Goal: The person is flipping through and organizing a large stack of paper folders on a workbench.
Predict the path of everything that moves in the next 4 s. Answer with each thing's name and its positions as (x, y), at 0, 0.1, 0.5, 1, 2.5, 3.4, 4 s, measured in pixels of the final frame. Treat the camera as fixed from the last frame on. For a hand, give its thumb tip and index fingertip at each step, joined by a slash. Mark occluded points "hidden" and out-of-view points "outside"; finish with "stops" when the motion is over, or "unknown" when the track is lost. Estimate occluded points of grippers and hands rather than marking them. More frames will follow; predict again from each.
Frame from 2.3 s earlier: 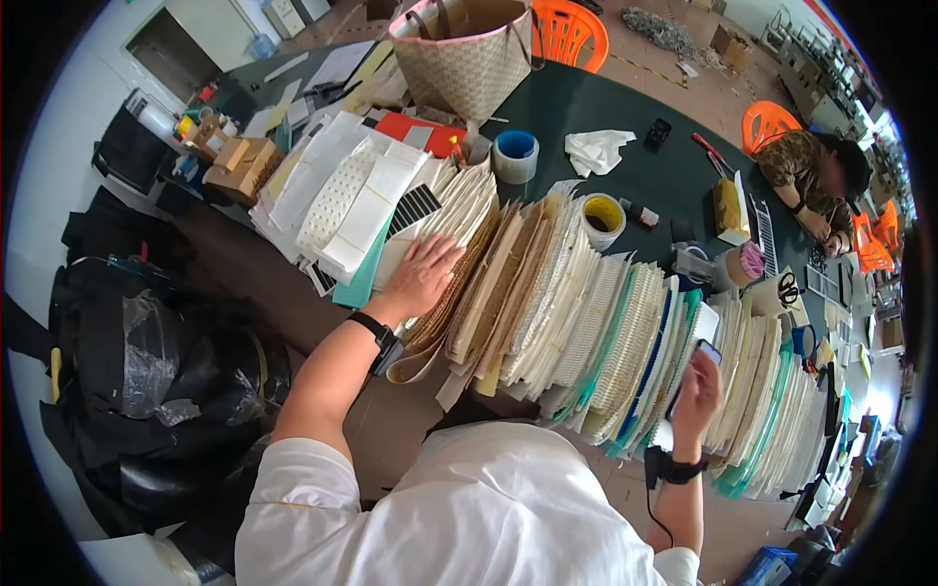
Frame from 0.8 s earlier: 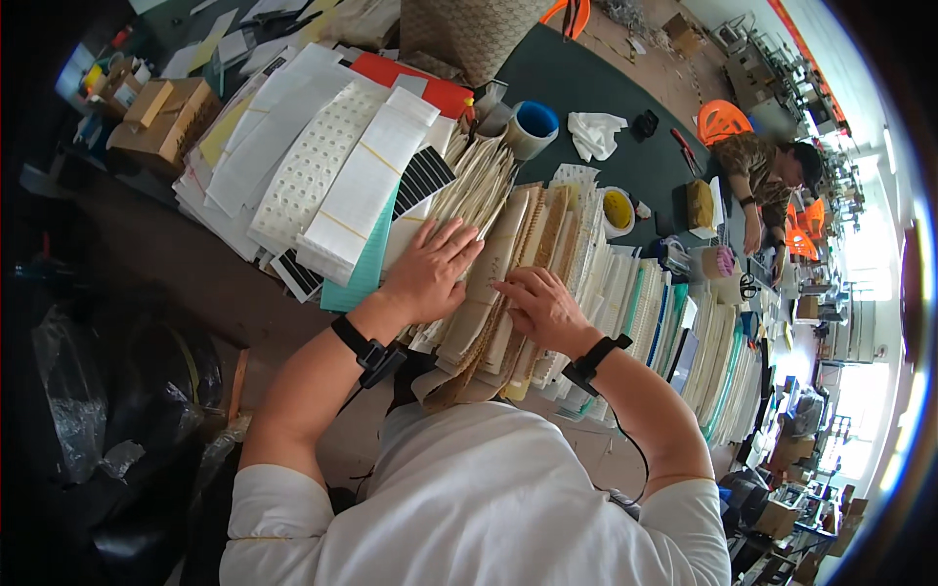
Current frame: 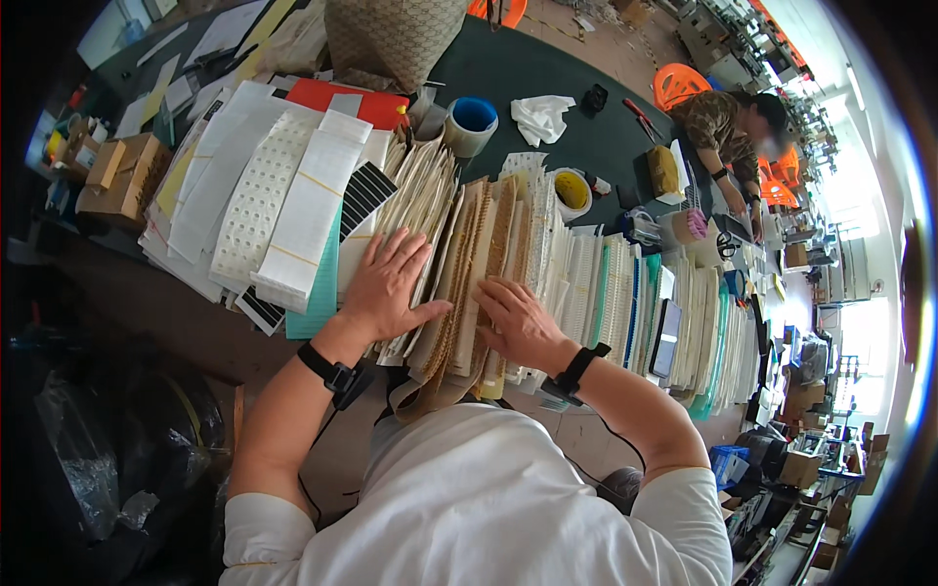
rubber-banded bundle of white label strips: (312, 208) (312, 208) (312, 208) (312, 208) (312, 208) (316, 193) (352, 214)
white dotted sticker sheets: (259, 195) (259, 195) (259, 195) (259, 195) (259, 195) (259, 195) (235, 167)
stack of brown paper folders: (469, 290) (472, 289) (473, 291) (471, 290) (477, 286) (474, 271) (490, 257)
left hand: (437, 297)/(426, 244) (454, 307)/(435, 243) (459, 320)/(467, 251) (438, 308)/(450, 247) (445, 316)/(448, 244) (369, 253)/(355, 206) (298, 219)/(275, 186)
right hand: (483, 327)/(475, 293) (497, 330)/(486, 296) (496, 331)/(480, 297) (491, 332)/(472, 298) (472, 345)/(466, 295) (432, 322)/(415, 280) (383, 256)/(380, 233)

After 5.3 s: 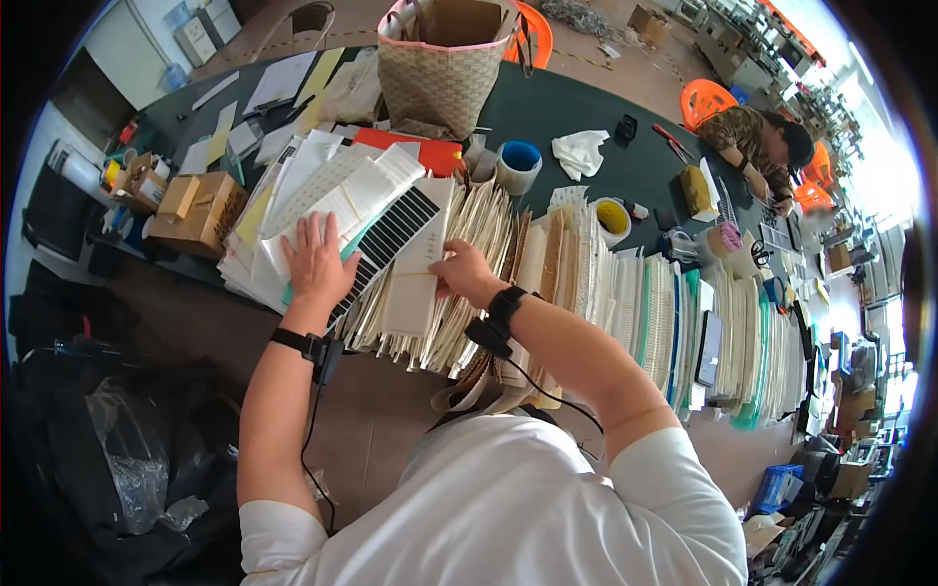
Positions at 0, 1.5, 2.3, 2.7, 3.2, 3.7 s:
rubber-banded bundle of white label strips: (418, 256) (374, 207) (384, 228) stops
left hand: (354, 255)/(328, 216) (379, 293)/(381, 284) (635, 539)/(638, 537) (764, 500)/(783, 498) (713, 486)/(734, 467) (670, 527)/(691, 523)
right hand: (429, 264)/(435, 251) (391, 249)/(401, 223) (667, 110)/(667, 103) (628, 105)/(630, 100) (716, 83)/(715, 79) (746, 89)/(745, 84)

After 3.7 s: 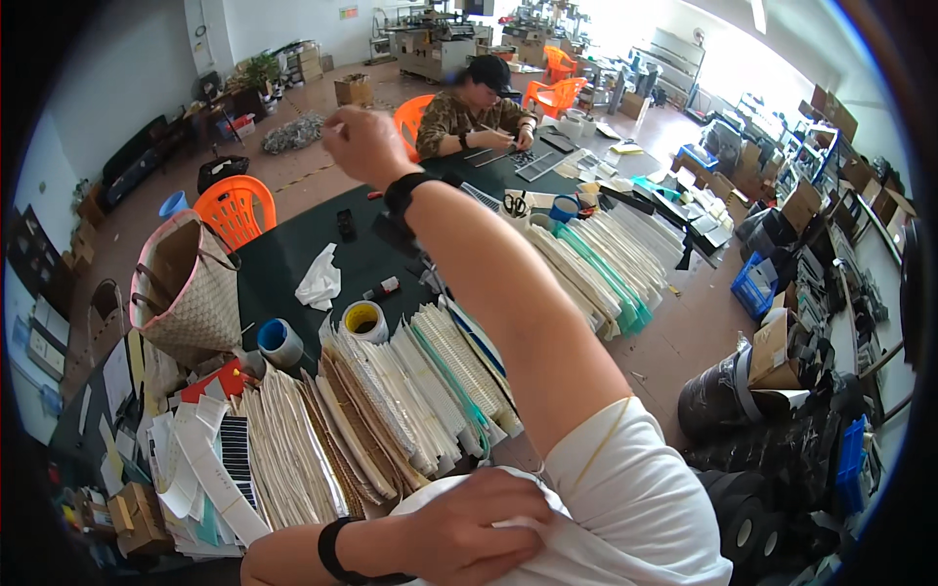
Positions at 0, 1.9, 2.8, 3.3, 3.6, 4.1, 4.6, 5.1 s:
stack of cream paper folders: (290, 454) (290, 454) (284, 457) (281, 458) stops
left hand: (531, 536)/(548, 520) (577, 532)/(581, 533) unknown
right hand: (324, 137)/(328, 130) (179, 175)/(200, 200) (367, 472)/(332, 457) (377, 460)/(345, 450) (376, 453)/(349, 448) (372, 443)/(339, 439) (362, 447)/(329, 447) (365, 447)/(339, 443)

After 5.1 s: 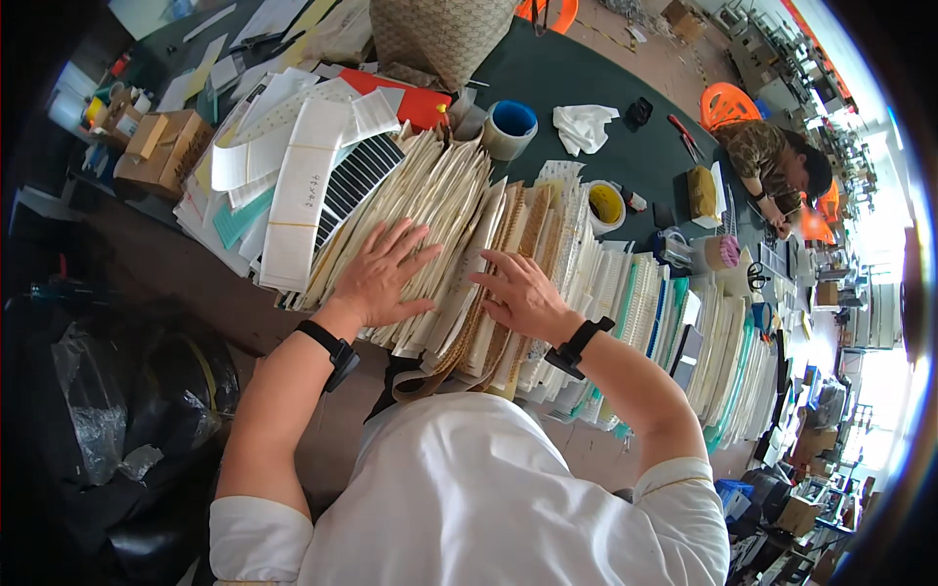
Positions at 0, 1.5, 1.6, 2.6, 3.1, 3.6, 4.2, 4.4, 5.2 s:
stack of cream paper folders: (410, 237) (412, 239) (411, 238) (383, 240) (379, 238) (388, 240) (394, 241) (392, 239) (405, 236)
right hand: (490, 303)/(474, 277) (480, 295)/(463, 267) (482, 295)/(465, 268) (491, 297)/(487, 273) (492, 301)/(481, 274) (484, 301)/(468, 264) (476, 297)/(466, 266) (481, 299)/(472, 272) (467, 286)/(470, 263)

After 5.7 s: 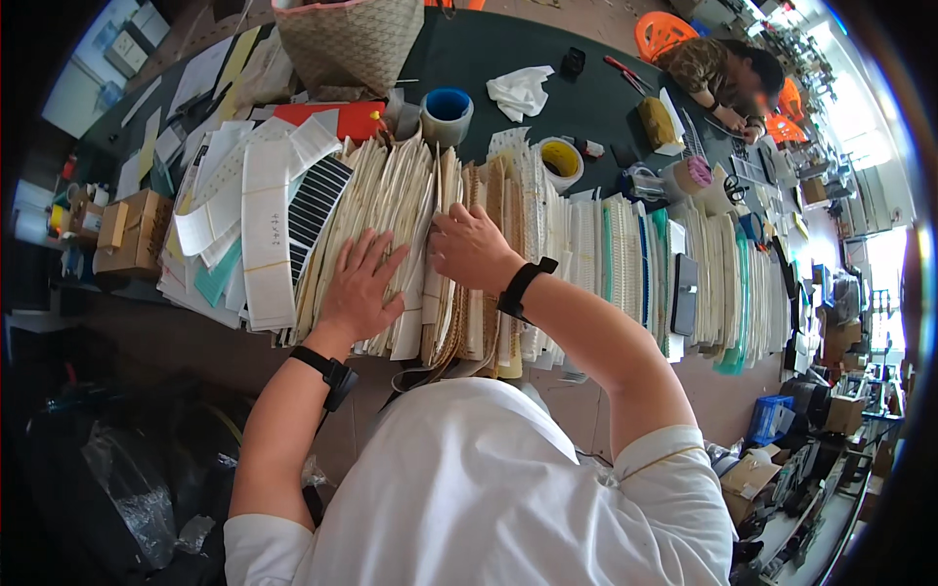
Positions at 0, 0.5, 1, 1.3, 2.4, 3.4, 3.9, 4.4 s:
left hand: (398, 295)/(405, 247) (402, 298)/(400, 245) (396, 293)/(398, 246) (398, 291)/(401, 245) (406, 293)/(404, 244) (400, 291)/(406, 244) (408, 288)/(413, 247) (418, 303)/(420, 254)
right hand: (443, 264)/(446, 249) (434, 261)/(431, 247) (436, 264)/(431, 241) (438, 280)/(412, 255) (438, 286)/(438, 263) (444, 290)/(416, 260) (458, 290)/(431, 265) (465, 294)/(437, 262)

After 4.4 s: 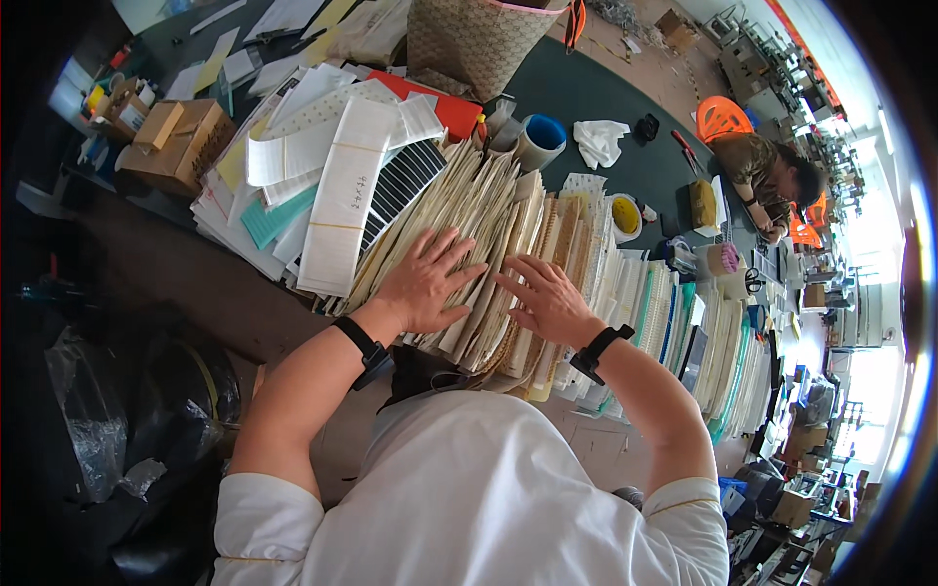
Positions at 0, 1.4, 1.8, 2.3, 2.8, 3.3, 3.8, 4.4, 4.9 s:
right hand: (513, 312)/(498, 275) (509, 313)/(497, 277) (507, 312)/(495, 277) (499, 311)/(496, 270) (497, 316)/(485, 275) (488, 312)/(480, 271) (489, 314)/(480, 271) (496, 315)/(491, 276) (493, 308)/(486, 268)

